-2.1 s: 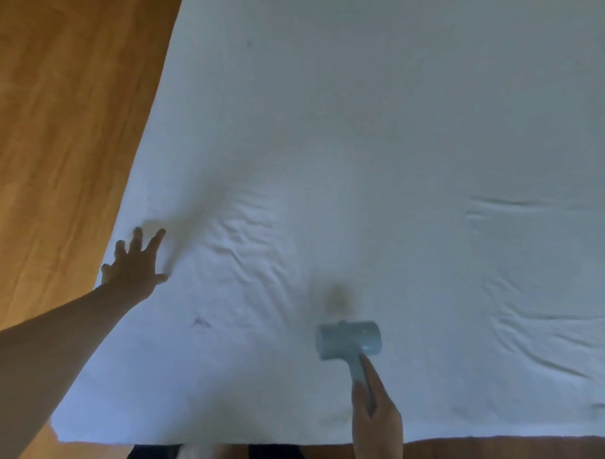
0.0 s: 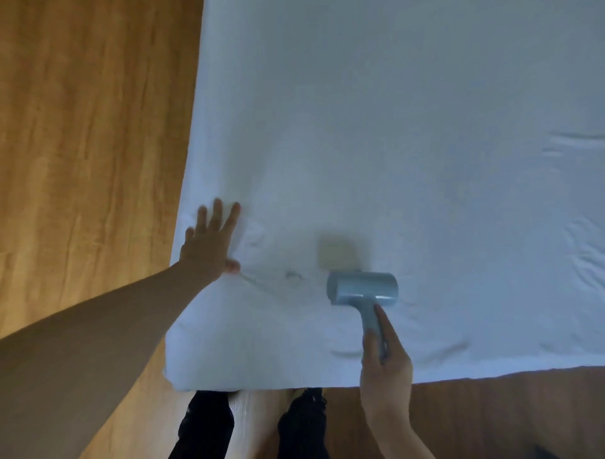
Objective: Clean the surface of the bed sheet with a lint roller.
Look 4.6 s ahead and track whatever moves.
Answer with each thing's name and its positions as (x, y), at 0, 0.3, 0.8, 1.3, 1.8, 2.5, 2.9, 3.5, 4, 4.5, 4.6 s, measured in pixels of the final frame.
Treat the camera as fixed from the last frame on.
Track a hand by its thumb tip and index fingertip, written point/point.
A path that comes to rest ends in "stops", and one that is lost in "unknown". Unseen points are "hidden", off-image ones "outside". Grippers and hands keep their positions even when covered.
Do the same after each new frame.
light blue lint roller: (364, 292) (312, 98) (300, 148) (308, 290) (312, 376) (251, 115) (265, 213) (282, 372) (261, 301) (285, 279) (306, 295)
left hand: (238, 267)/(234, 203) (238, 262)/(231, 203) (240, 264)/(231, 203) (238, 266)/(233, 203) (237, 268)/(230, 206) (212, 271)/(176, 223) (213, 273)/(203, 210) (211, 271)/(205, 210) stops
right hand: (369, 327)/(372, 304) (311, 109)/(318, 112) (302, 168)/(307, 151) (312, 325)/(318, 297) (317, 415)/(322, 384) (263, 127)/(258, 123) (265, 242)/(278, 220) (282, 420)/(292, 381) (272, 341)/(274, 308) (305, 294)/(299, 275) (327, 311)/(320, 292)

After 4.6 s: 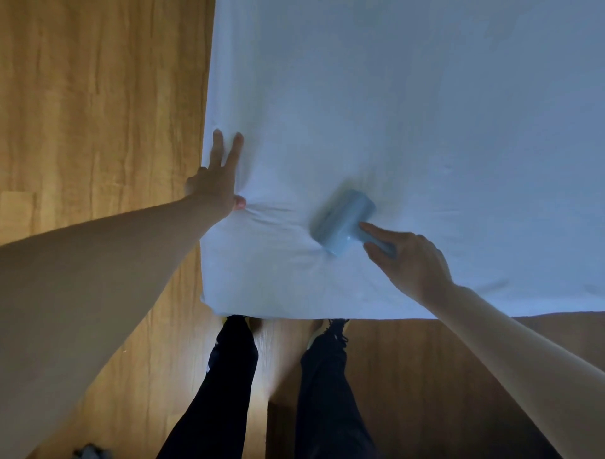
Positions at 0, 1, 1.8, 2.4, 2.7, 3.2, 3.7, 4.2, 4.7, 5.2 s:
light blue lint roller: (346, 223) (351, 193) (339, 349) (403, 180) (404, 205) (434, 119) outside outside (368, 29) outside
left hand: (245, 202)/(239, 133) (241, 205)/(238, 136) (240, 204)/(238, 135) (305, 237)/(277, 158) (306, 231)/(277, 155) (327, 152)/(291, 97) (312, 103)/(276, 4) (318, 104)/(280, 6) (317, 102)/outside (318, 101)/(278, 2)
right hand: (369, 240)/(360, 221) (350, 217)/(351, 239) (337, 381)/(341, 405) (414, 200)/(403, 218) (416, 238)/(405, 248) (437, 162)/(425, 169) outside outside (377, 47)/(375, 39) outside

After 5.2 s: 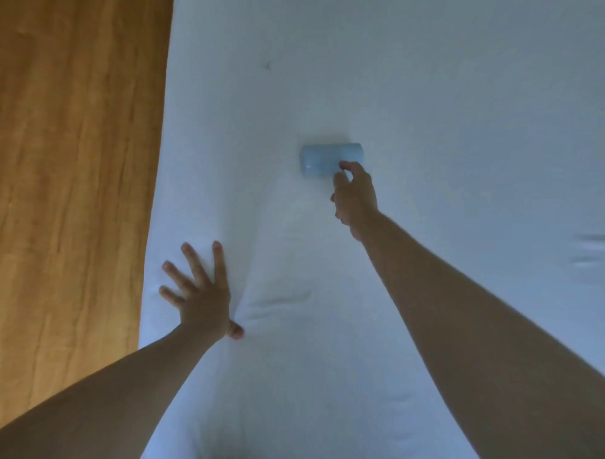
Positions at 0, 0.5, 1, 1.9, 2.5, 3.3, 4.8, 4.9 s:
light blue lint roller: (332, 160) (359, 323) (406, 161) (477, 185) (501, 299) (288, 361) (318, 256) (269, 263)
left hand: (252, 333)/(205, 246) (252, 338)/(209, 245) (251, 340)/(212, 246) (248, 344)/(220, 245) (246, 339)/(209, 247) (201, 428)/(217, 373) (212, 217)/(281, 180) (210, 210)/(276, 180)
right hand: (338, 173)/(337, 165) (372, 363)/(365, 339) (418, 178)/(415, 167) (489, 203)/(479, 207) (522, 336)/(508, 333) (289, 409)/(282, 398) (287, 261)/(315, 266) (230, 266)/(263, 271)

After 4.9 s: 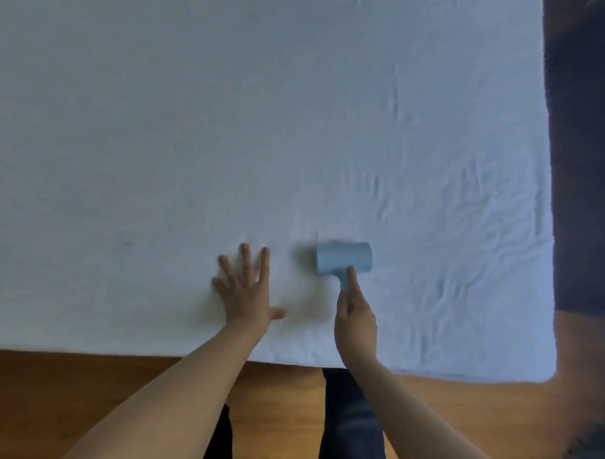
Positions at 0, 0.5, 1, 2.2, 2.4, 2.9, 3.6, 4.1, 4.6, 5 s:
light blue lint roller: (344, 260) (334, 328) (272, 187) (176, 162) (177, 228) (160, 352) (83, 235) (84, 380) (13, 159) (25, 256)
left hand: (284, 310)/(263, 248) (204, 340)/(217, 275) (202, 337)/(216, 275) (88, 315)/(51, 243) (89, 313)/(50, 242) (73, 316)/(51, 243) (57, 310)/(47, 242) (52, 313)/(45, 244) outside outside
right hand: (346, 293)/(350, 266) (328, 365)/(340, 338) (271, 214)/(277, 193) (175, 184)/(189, 171) (176, 258)/(193, 235) (139, 398)/(166, 363) (78, 262)/(96, 236) (67, 427)/(79, 388) (13, 184)/(35, 160) (17, 290)/(41, 259)

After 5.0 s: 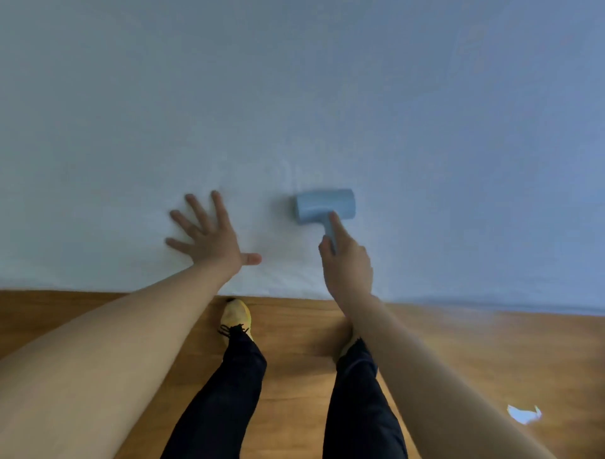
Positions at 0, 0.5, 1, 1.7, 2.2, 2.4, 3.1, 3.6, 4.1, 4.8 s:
light blue lint roller: (325, 207) (343, 309) (406, 188) (375, 263) (350, 207) (353, 260) (405, 208) (303, 205) (307, 284) (238, 116)
left hand: (264, 259)/(213, 192) (252, 268)/(216, 197) (248, 265)/(220, 202) (228, 268)/(215, 204) (223, 269)/(207, 198) (224, 269)/(207, 198) (223, 268)/(208, 199) (222, 268)/(205, 198) (177, 262)/(172, 191) (125, 228)/(85, 148)
right hand: (329, 237)/(332, 210) (339, 346)/(347, 315) (407, 207)/(410, 191) (370, 292)/(376, 279) (356, 224)/(347, 239) (361, 285)/(350, 288) (409, 224)/(397, 236) (302, 222)/(300, 234) (303, 306)/(298, 325) (239, 121)/(235, 142)

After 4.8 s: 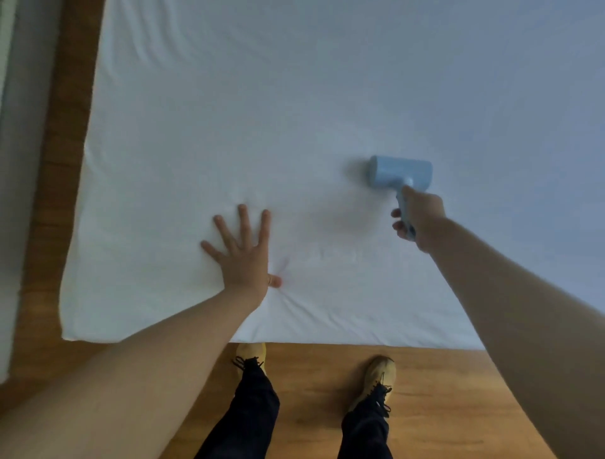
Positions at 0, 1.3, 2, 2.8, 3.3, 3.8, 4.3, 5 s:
light blue lint roller: (401, 175) (319, 147) (308, 297) (234, 241) (226, 316) (225, 163) (248, 311) (220, 179)
left hand: (286, 280)/(263, 210) (143, 253)/(149, 209) (143, 283)/(144, 209) (148, 282)/(142, 209) (149, 283)/(124, 208) stops
right hand: (403, 180)/(393, 199) (322, 154)/(315, 172) (309, 327)/(303, 348) (238, 254)/(228, 272) (231, 344)/(222, 365) (233, 174)/(226, 197) (248, 346)/(236, 348) (225, 187)/(220, 207)

